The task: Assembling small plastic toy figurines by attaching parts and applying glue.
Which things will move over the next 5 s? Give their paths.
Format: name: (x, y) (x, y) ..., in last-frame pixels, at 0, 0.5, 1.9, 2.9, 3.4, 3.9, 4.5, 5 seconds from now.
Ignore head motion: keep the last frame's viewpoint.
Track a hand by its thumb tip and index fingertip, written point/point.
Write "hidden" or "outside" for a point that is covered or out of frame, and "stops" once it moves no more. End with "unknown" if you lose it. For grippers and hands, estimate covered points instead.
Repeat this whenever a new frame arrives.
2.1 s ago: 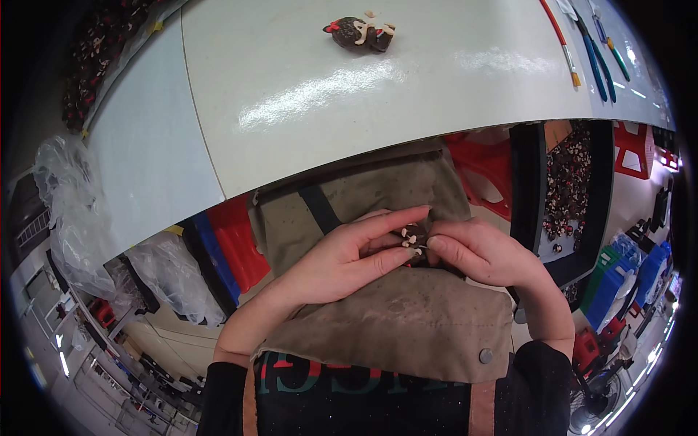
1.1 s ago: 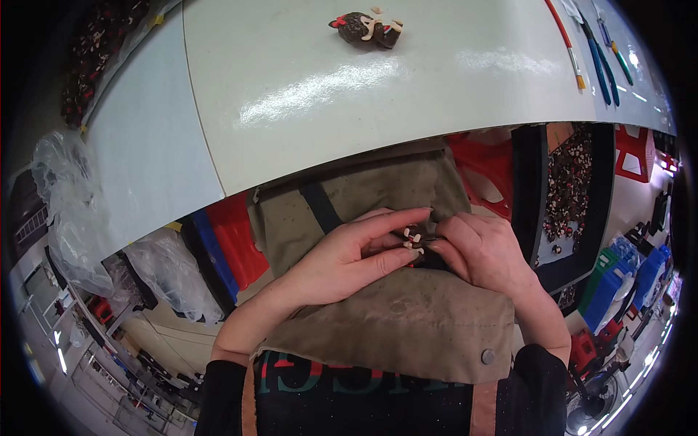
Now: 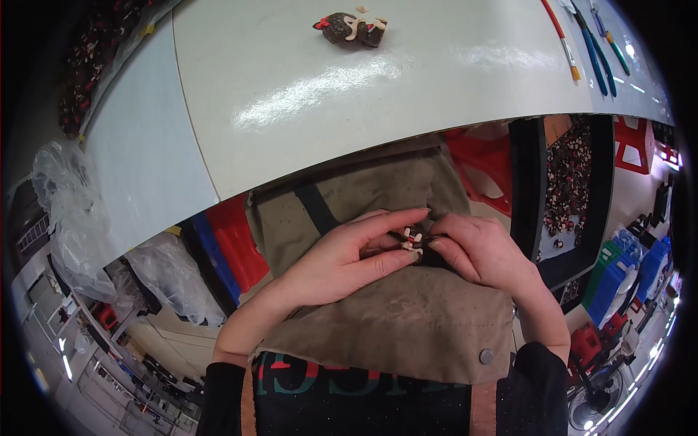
small brown toy figurine with red bow: (413, 241) (414, 244) (414, 244) (414, 243) (430, 226) (453, 213) (462, 223) (422, 216)
left hand: (406, 259)/(420, 214) (405, 260)/(423, 216) (406, 264)/(425, 216) (407, 261)/(424, 215) (432, 250)/(444, 208) (459, 241)/(466, 196) (469, 246)/(477, 197) (422, 239)/(434, 197)
right hand: (436, 246)/(439, 236) (436, 249)/(437, 243) (439, 248)/(438, 252) (433, 250)/(438, 239) (454, 225)/(452, 215) (474, 209)/(462, 201) (488, 212)/(488, 206) (455, 220)/(451, 210)

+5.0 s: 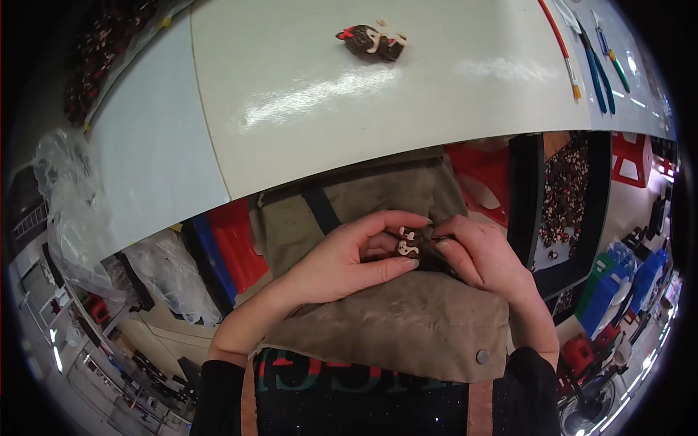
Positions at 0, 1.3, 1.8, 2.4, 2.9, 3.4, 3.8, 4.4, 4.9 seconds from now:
small brown toy figurine with red bow: (409, 242) (368, 261) (393, 264) (407, 260) (415, 247) (415, 247) (419, 248) (427, 240) (426, 239)
left hand: (408, 265)/(422, 223) (361, 281)/(381, 236) (389, 286)/(405, 241) (402, 281)/(421, 239) (410, 268)/(424, 225) (410, 267)/(424, 224) (416, 268)/(432, 227) (421, 260)/(434, 220) (421, 258)/(434, 219)
right hand: (442, 245)/(439, 235) (390, 264)/(394, 265) (416, 267)/(417, 258) (427, 261)/(437, 255) (439, 253)/(437, 248) (434, 251)/(435, 242) (439, 252)/(443, 244) (448, 247)/(446, 241) (444, 246)/(446, 236)

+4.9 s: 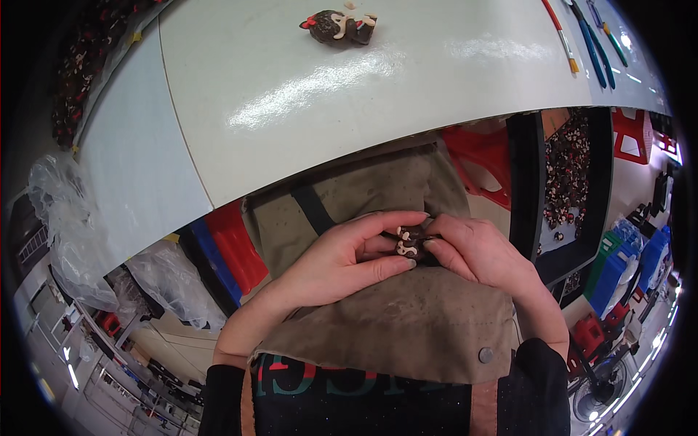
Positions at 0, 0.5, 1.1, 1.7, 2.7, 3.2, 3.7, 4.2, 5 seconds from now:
small brown toy figurine with red bow: (408, 242) (411, 241) (377, 245) (369, 241) (392, 240) (385, 242) (386, 245) (391, 253) (455, 223)
black utility knife: hidden hidden (570, 157) outside stops
red-handled paintbrush: (558, 26) (558, 26) (558, 26) outside (478, 231) (492, 252) (490, 253) (479, 183) hidden
left hand: (402, 265)/(417, 218) (405, 262)/(420, 214) (371, 247)/(402, 220) (358, 240)/(397, 220) (406, 264)/(414, 212) (401, 267)/(410, 210) (401, 271)/(411, 214) (406, 279)/(415, 196) (396, 256)/(401, 195)
right hand: (431, 248)/(434, 236) (430, 247)/(435, 243) (598, 143)/(558, 132) unknown

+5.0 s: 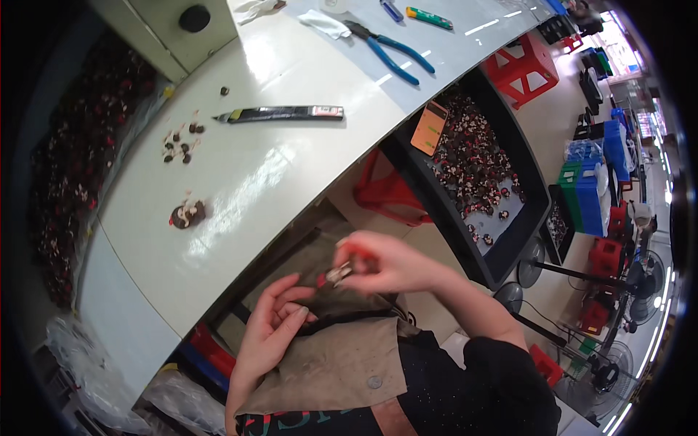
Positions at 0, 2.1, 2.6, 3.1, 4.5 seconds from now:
left hand: (302, 313)/(294, 276) (360, 267)/(361, 253) (361, 268)/(361, 254) (344, 283)/(357, 256) (343, 277)/(359, 253)

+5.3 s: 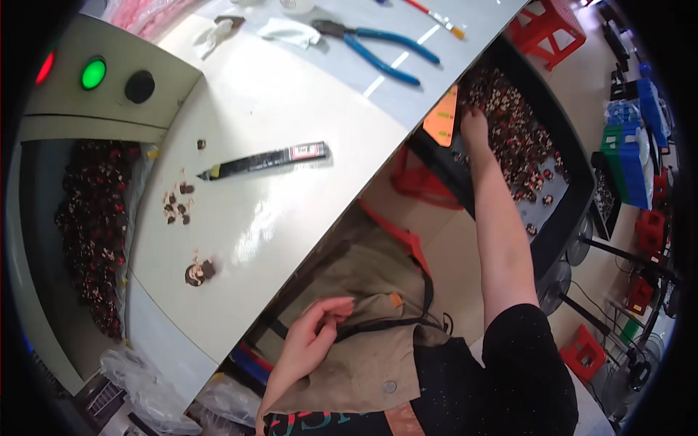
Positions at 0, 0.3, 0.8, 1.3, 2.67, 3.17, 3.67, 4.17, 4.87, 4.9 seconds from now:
smartphone: (442, 114) (446, 111) (449, 108) (449, 108) hidden hidden (353, 241) (345, 248) (340, 251) (340, 252)
left hand: (335, 321)/(346, 302) (336, 324)/(347, 303) (340, 321)/(352, 298) (344, 317)/(355, 294) (333, 313)/(346, 292) (326, 260)/(342, 231) (287, 271)/(308, 252) (286, 274)/(303, 255) (281, 278)/(304, 261) (280, 278)/(304, 262)
right hand: (464, 106)/(463, 107) (469, 131)/(463, 117) (469, 161)/(456, 145) (470, 159)/(459, 137) (391, 225)/(381, 220) (415, 193)/(392, 194) (321, 228)/(322, 229) (342, 298)/(336, 260) (341, 279)/(337, 251) (340, 277)/(336, 250)

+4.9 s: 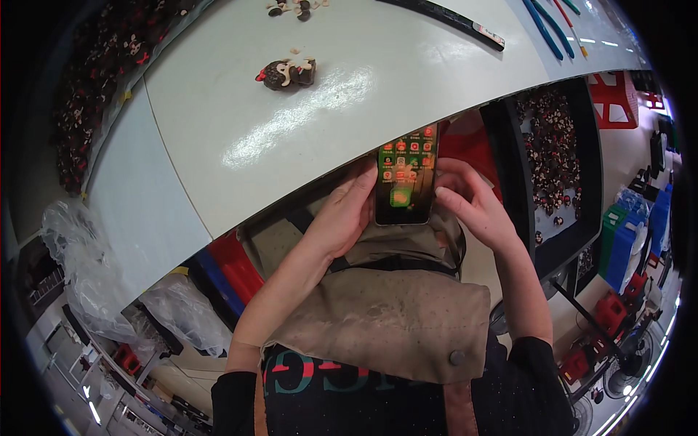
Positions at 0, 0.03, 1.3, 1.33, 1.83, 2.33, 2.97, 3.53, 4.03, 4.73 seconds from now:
left hand: (369, 164)/(398, 159) (369, 164)/(397, 160) (390, 170)/(410, 164) (391, 170)/(410, 163) (391, 166)/(410, 161) (389, 166)/(410, 160) (386, 165)/(411, 164) (383, 165)/(408, 167) unknown
right hand: (439, 194)/(434, 165) (439, 191)/(434, 164) (457, 155)/(458, 125) (460, 150)/(459, 123) (463, 147)/(455, 123) (462, 161)/(451, 128) (459, 161)/(448, 131) (454, 155)/(444, 133) (450, 152)/(439, 137) (445, 152)/(434, 137)

